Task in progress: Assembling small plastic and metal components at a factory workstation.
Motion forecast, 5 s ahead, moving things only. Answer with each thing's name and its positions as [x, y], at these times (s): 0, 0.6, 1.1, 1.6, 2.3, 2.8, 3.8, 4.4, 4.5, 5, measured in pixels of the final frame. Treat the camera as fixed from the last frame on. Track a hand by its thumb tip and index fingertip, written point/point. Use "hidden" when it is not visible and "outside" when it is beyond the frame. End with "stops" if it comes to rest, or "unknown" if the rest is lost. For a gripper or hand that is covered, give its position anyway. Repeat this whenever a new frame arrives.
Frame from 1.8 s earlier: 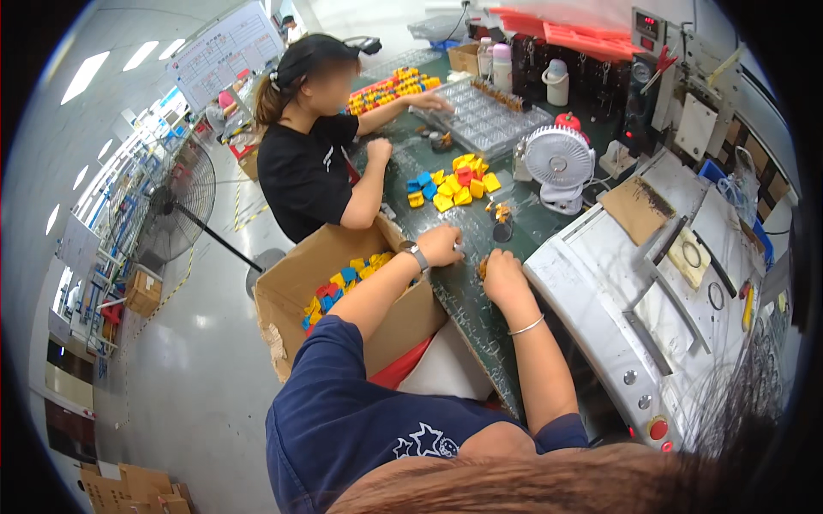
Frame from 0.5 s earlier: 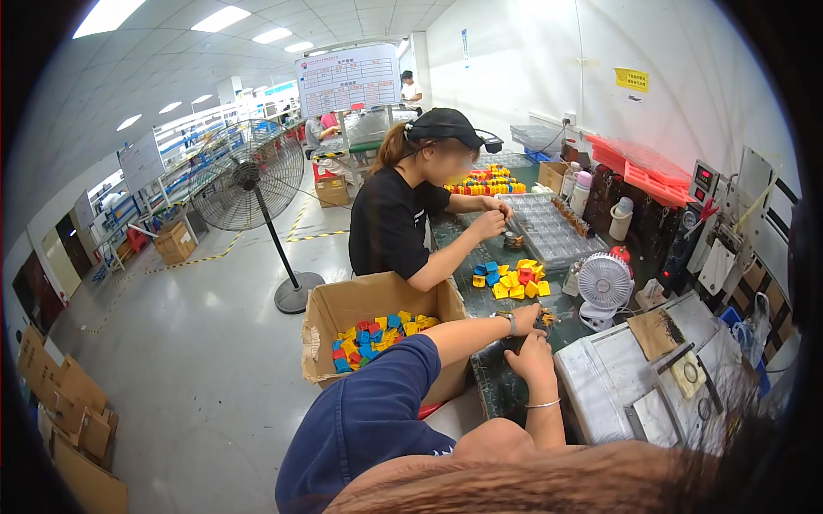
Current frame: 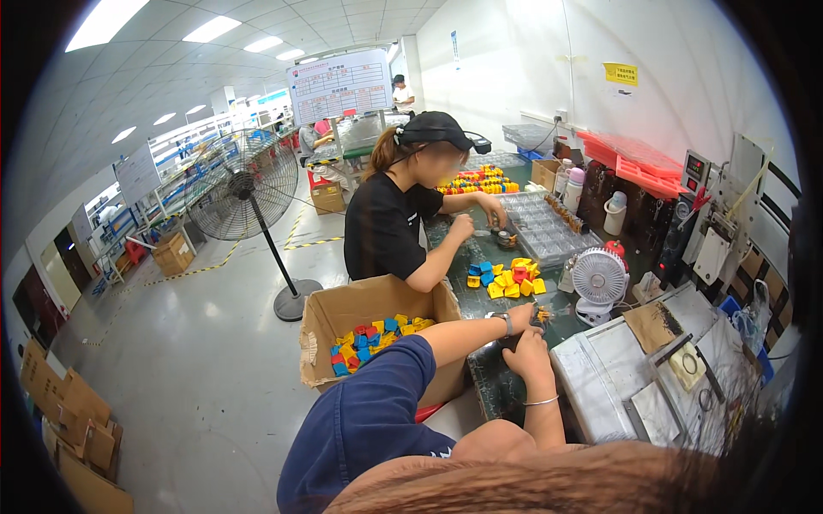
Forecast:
stack of black discs with orange flex cables: hidden [519, 326] [521, 325] [517, 328] [517, 328] [515, 337] [510, 352] [521, 342] [522, 341] [531, 332]
left hand: [537, 334]/[529, 318] [528, 310]/[526, 309] [518, 323]/[513, 317] [519, 326]/[523, 318] [512, 318]/[512, 315] [490, 341]/[489, 341] [481, 341]/[481, 341] [514, 329]/[514, 321] [525, 331]/[529, 317] [518, 327]/[518, 324]
right hand: [505, 353]/[530, 333] [504, 343]/[536, 315] [511, 332]/[530, 319] [514, 333]/[525, 317] [515, 337]/[525, 326] [512, 354]/[523, 345] [513, 360]/[522, 347] [514, 356]/[521, 349] [514, 355]/[523, 347] [506, 349]/[515, 337]

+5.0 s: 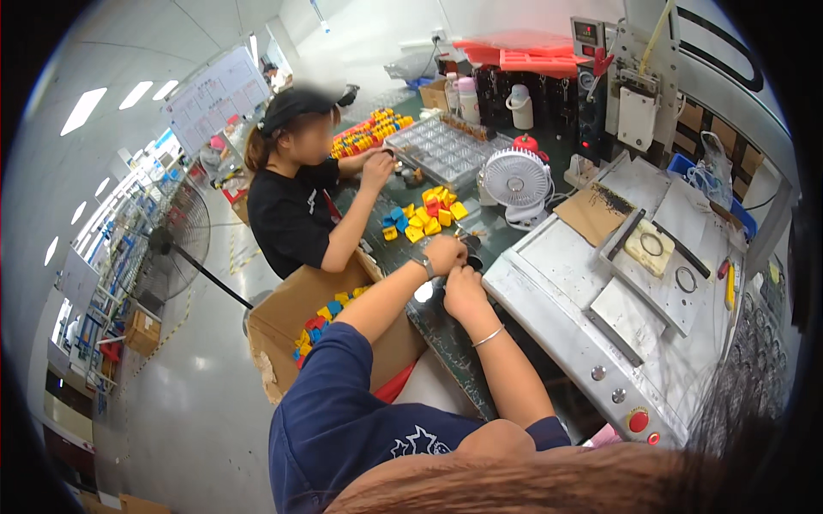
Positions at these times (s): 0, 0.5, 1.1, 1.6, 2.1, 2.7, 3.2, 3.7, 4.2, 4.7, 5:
stack of black discs with orange flex cables: [472, 265] [472, 268] [473, 271] [462, 296] [461, 303] [453, 305] [447, 275] [446, 279] [443, 286] [449, 266] [442, 270]
left hand: [460, 262]/[458, 259] [474, 271]/[486, 259] [475, 256]/[476, 244] [464, 273]/[465, 266] [464, 280]/[465, 274] [463, 274]/[463, 268] [444, 250]/[468, 262] [451, 254]/[471, 266] [449, 253]/[473, 266] [429, 275]/[462, 261] [441, 288]/[469, 249]
right hand: [453, 291]/[458, 275] [454, 296]/[469, 271] [458, 298]/[469, 280] [458, 307]/[471, 287] [464, 316]/[470, 302] [454, 315]/[461, 298] [441, 286]/[452, 259] [441, 290]/[458, 259] [444, 295]/[449, 275] [439, 272]/[445, 241] [437, 279]/[443, 247]

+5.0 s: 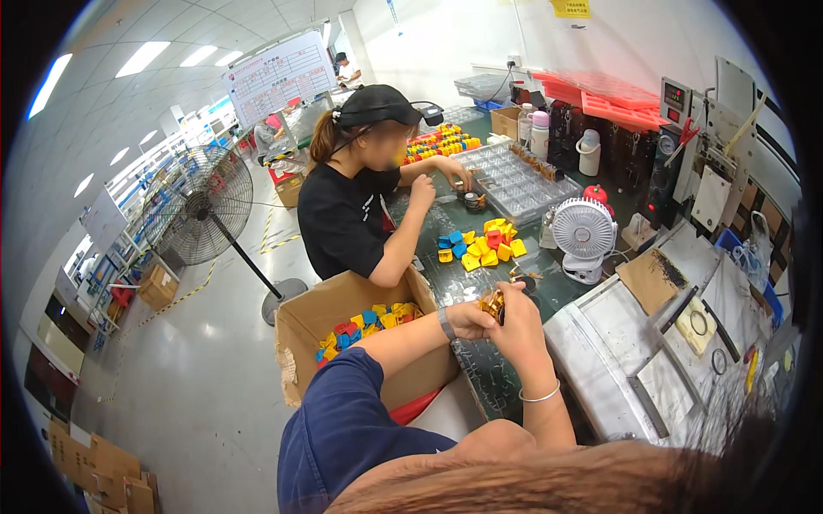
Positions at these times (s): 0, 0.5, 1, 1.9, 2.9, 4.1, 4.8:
left hand: [492, 326]/[522, 289] [491, 315]/[511, 303] [477, 305]/[509, 297] [487, 311]/[512, 301] [477, 267]/[514, 290] [490, 287]/[510, 295] [487, 298]/[507, 296]
right hand: [488, 316]/[500, 284] [495, 320]/[512, 292] [492, 317]/[504, 299] [484, 316]/[496, 289] [484, 323]/[502, 290] [489, 312]/[501, 295] [501, 304]/[506, 297]

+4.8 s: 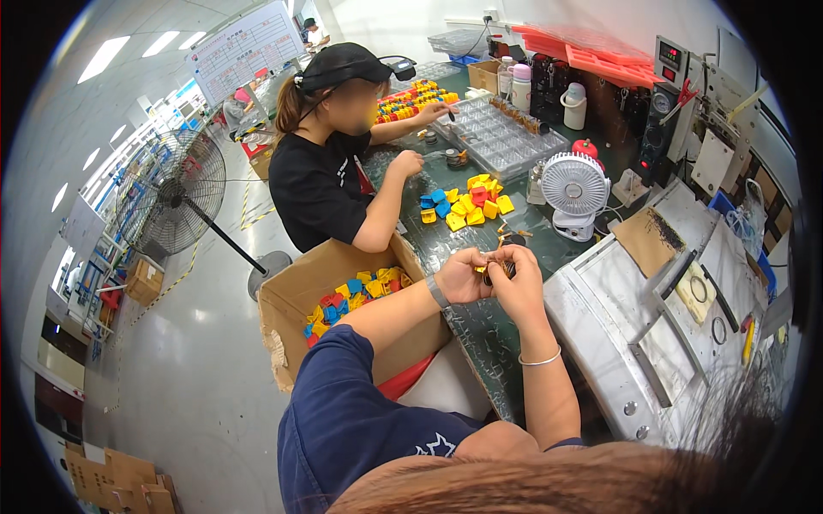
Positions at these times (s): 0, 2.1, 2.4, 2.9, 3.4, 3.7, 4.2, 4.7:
left hand: [477, 262]/[499, 259] [485, 275]/[508, 255] [478, 269]/[511, 257] [481, 254]/[505, 256] [479, 238]/[509, 252] [479, 248]/[502, 254] [478, 257]/[504, 256] [481, 260]/[502, 257]
right hand: [493, 267]/[497, 259] [480, 279]/[482, 261] [479, 283]/[482, 262] [480, 283]/[489, 257] [485, 280]/[493, 258] [479, 276]/[487, 259] [490, 265]/[496, 259] [492, 261]/[497, 254]

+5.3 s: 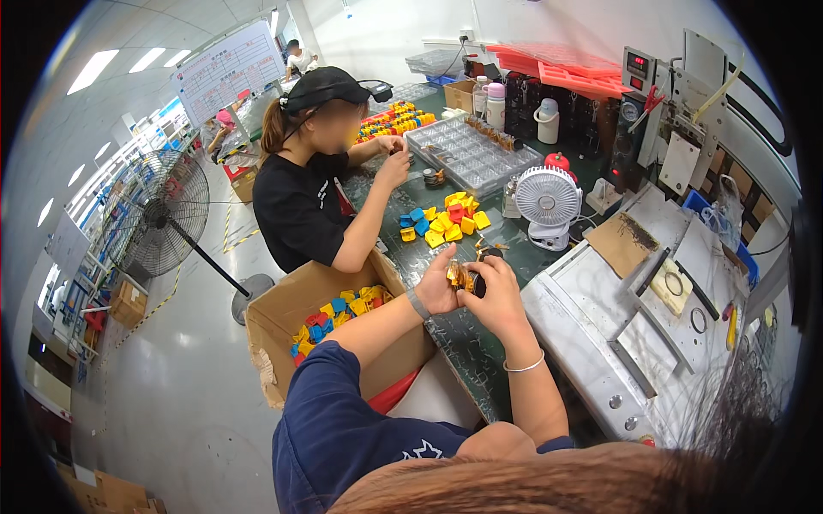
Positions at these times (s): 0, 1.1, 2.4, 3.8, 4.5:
left hand: [449, 245]/[484, 261] [454, 248]/[489, 268] [466, 294]/[488, 257] [463, 285]/[472, 269] [470, 287]/[481, 254]
right hand: [464, 294]/[475, 264] [456, 289]/[463, 270] [461, 293]/[464, 269] [469, 296]/[488, 256] [471, 293]/[491, 260]

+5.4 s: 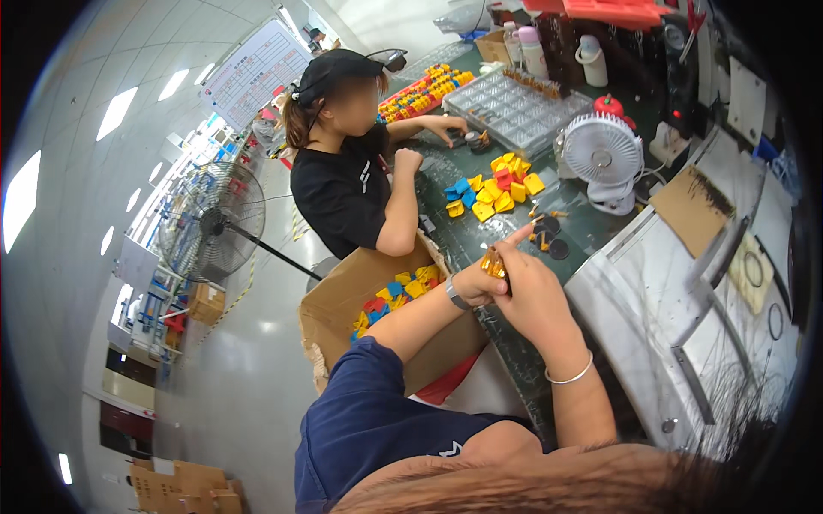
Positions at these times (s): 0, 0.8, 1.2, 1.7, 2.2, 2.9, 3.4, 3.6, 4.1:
stack of black discs with orange flex cables: [496, 269] [517, 273] [543, 275] [547, 277] [526, 295] [526, 295] [526, 280] [526, 275] [527, 271]
left hand: [503, 290]/[527, 231] [495, 216]/[502, 217] [497, 214]/[504, 218] [506, 220]/[513, 224] [531, 241]/[535, 241] [552, 244]/[550, 229] [535, 273]/[544, 262] [524, 264]/[531, 256] [522, 265]/[520, 263]
right hand: [500, 285]/[498, 248] [519, 293]/[524, 253] [549, 271]/[550, 264] [550, 283]/[552, 271] [543, 335]/[578, 269] [524, 404]/[547, 334] [523, 312]/[528, 270] [526, 290]/[530, 257] [526, 284]/[531, 265]

